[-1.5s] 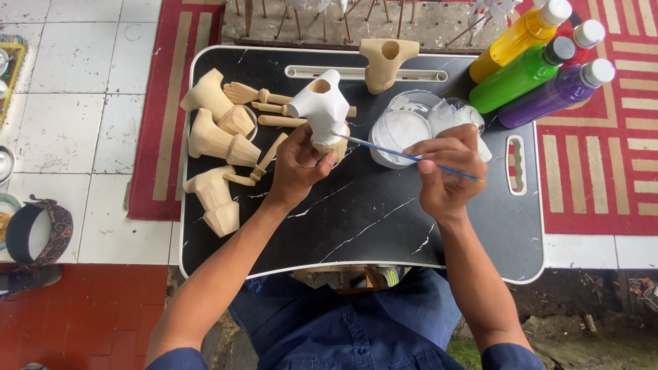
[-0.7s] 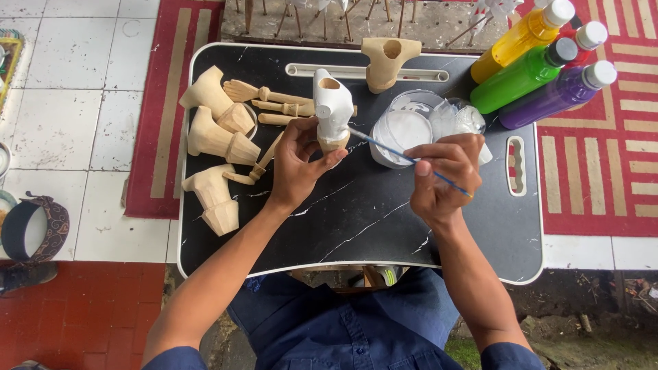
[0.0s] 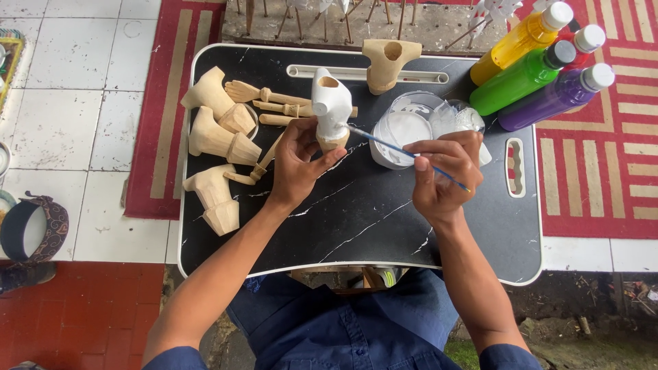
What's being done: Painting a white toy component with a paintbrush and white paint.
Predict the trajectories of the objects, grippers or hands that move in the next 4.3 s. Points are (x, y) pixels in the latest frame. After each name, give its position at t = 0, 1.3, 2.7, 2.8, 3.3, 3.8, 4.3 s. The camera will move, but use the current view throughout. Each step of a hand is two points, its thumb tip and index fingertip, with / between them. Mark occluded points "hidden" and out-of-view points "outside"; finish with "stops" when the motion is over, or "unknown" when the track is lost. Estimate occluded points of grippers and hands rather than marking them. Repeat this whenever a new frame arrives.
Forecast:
white-painted wooden puppet torso: (331, 109) (331, 108) (342, 120) (344, 120) (348, 122) (353, 129) (355, 132)
blue paintbrush: (407, 155) (456, 135) (448, 141) (451, 133) (440, 133) (445, 122) (440, 123)
left hand: (349, 153)/(324, 127) (342, 154)/(327, 129) (351, 156)/(330, 116) (350, 156)/(329, 115) (352, 162)/(333, 119) (354, 169)/(341, 127) (355, 172)/(344, 130)
right hand: (419, 159)/(421, 160) (464, 122)/(466, 137) (481, 159)/(461, 146) (458, 149)/(465, 140) (451, 137)/(450, 133) (451, 117)/(449, 118) (445, 119)/(441, 119)

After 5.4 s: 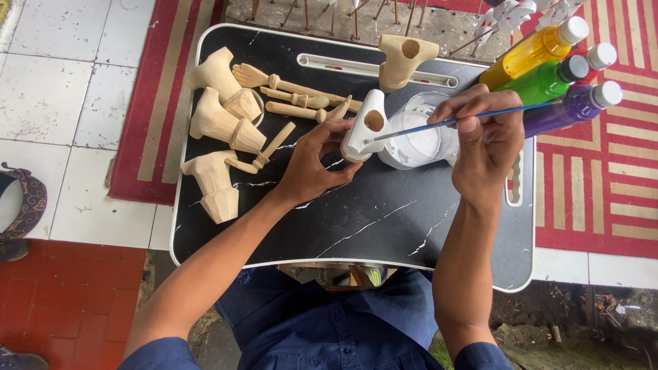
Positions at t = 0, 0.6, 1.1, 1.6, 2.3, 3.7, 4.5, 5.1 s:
blue paintbrush: (461, 121) (460, 117) (468, 120) (468, 124) (455, 136) (468, 125) (458, 128) (454, 123)
right hand: (466, 114)/(462, 115) (461, 113)/(459, 114) (467, 117)/(465, 114) (469, 124)/(465, 120) (461, 137)/(456, 134) (470, 122)/(464, 117) (451, 127)/(448, 125) (445, 120)/(438, 118)

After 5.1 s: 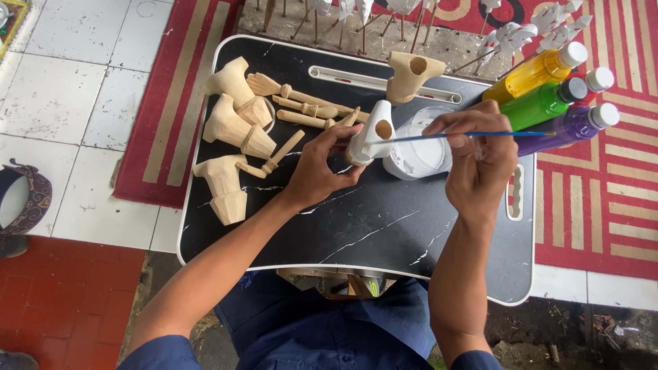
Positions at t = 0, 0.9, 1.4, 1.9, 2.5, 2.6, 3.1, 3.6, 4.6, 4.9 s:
blue paintbrush: (461, 136) (462, 142) (463, 142) (460, 140) (455, 146) (461, 142) (459, 144) (460, 145) (455, 145) (474, 142)
right hand: (453, 132)/(446, 131) (455, 141)/(450, 141) (458, 140)/(451, 139) (456, 136)/(448, 136) (453, 144)/(447, 143) (459, 140)/(453, 139) (456, 142)/(448, 141) (457, 145)/(451, 143) (450, 144)/(445, 142) (476, 137)/(468, 136)

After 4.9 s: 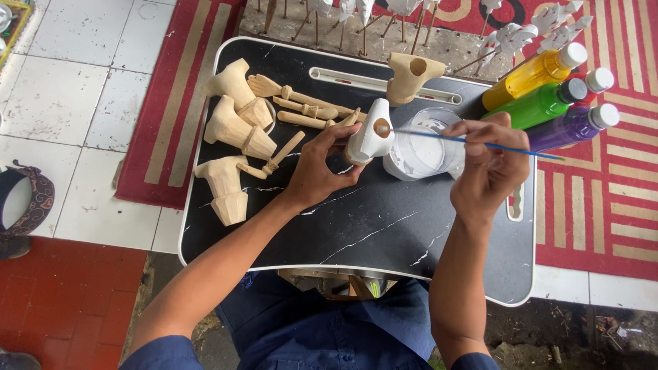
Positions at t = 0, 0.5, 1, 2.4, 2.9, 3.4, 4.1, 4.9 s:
white-painted wooden puppet torso: (371, 133) (369, 131) (372, 134) (366, 126) (365, 124) (365, 125) (367, 126) (357, 120)
blue paintbrush: (473, 143) (472, 143) (473, 144) (453, 155) (450, 156) (455, 153) (453, 143) (466, 141)
right hand: (475, 137)/(467, 137) (474, 144)/(466, 140) (476, 143)/(470, 140) (450, 155)/(444, 155) (450, 159)/(442, 154) (458, 154)/(450, 150) (454, 144)/(448, 140) (466, 141)/(457, 138)

